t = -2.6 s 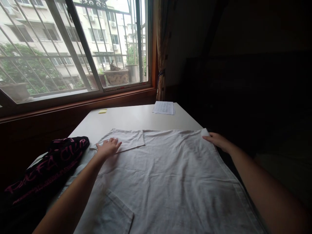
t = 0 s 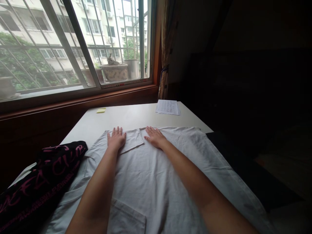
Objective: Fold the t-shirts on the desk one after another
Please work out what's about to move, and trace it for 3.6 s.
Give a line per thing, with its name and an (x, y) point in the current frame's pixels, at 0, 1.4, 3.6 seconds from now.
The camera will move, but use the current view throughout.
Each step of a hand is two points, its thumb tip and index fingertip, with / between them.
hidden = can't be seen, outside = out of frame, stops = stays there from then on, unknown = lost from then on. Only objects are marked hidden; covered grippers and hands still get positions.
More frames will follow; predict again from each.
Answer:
white t-shirt: (154, 179) (153, 176) (162, 193)

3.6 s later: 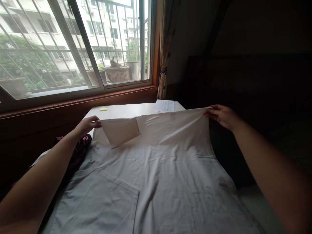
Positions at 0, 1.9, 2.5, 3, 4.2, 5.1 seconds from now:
white t-shirt: (154, 174) (152, 177) (150, 172) (149, 171) (149, 171) (152, 167)
left hand: (104, 123)/(100, 122) (113, 118)/(110, 119) (112, 119)/(110, 119) (115, 118)/(113, 119) (114, 121)/(113, 122) (107, 120)/(105, 120)

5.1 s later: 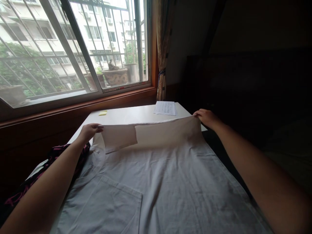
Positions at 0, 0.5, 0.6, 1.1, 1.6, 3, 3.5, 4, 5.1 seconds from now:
white t-shirt: (154, 175) (153, 195) (155, 202) (156, 212) (160, 225) (159, 228) (160, 232) (158, 221) (157, 220)
left hand: (105, 127)/(103, 126) (80, 157)/(85, 151) (68, 180)/(76, 170) outside outside outside outside outside (80, 204)/(84, 192)
right hand: (196, 115)/(193, 117) (233, 133)/(226, 131) (249, 153)/(238, 148) (273, 232)/(267, 223) (303, 232)/(292, 225) outside outside outside/(281, 226) (222, 172)/(220, 169)

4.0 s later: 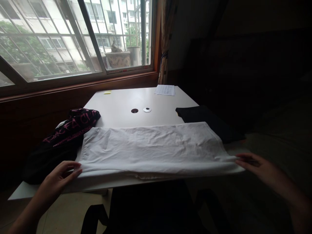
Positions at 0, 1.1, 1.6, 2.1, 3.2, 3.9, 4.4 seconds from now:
white t-shirt: (154, 151) (153, 153) (153, 152) (159, 140) stops
left hand: (81, 171)/(79, 166) (98, 141)/(100, 138) (101, 133)/(98, 134) (100, 124)/(102, 124) (96, 158)/(97, 162) (96, 163)/(97, 152) (90, 156)/(91, 154)
right hand: (237, 160)/(238, 157) (204, 127)/(204, 127) (200, 121)/(202, 122) unknown

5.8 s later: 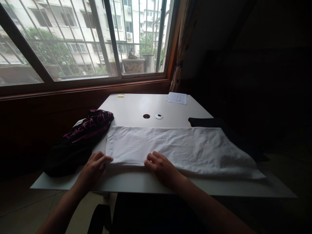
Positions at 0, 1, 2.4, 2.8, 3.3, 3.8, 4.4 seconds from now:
white t-shirt: (173, 149) (173, 150) (164, 151) (163, 150) (162, 151) stops
left hand: (105, 163)/(111, 161) (118, 164)/(118, 169) (155, 169)/(155, 170) (155, 166)/(154, 169) (154, 162)/(153, 162) (133, 130)/(132, 129) (130, 128)/(128, 129)
right hand: (151, 164)/(148, 167) (190, 176)/(187, 178) (260, 166)/(259, 162) (263, 165)/(263, 160) (253, 173)/(253, 169) (243, 154)/(248, 153) (214, 133)/(218, 133)

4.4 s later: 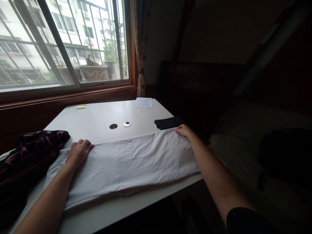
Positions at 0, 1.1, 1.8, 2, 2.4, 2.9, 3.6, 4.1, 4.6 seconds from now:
right hand: (174, 130)/(177, 130) (176, 131)/(178, 124) (178, 127)/(177, 125) (177, 127)/(176, 124) (157, 139)/(154, 133) (161, 132)/(160, 126) (167, 130)/(165, 125) (165, 173)/(160, 164) (192, 163)/(184, 161)

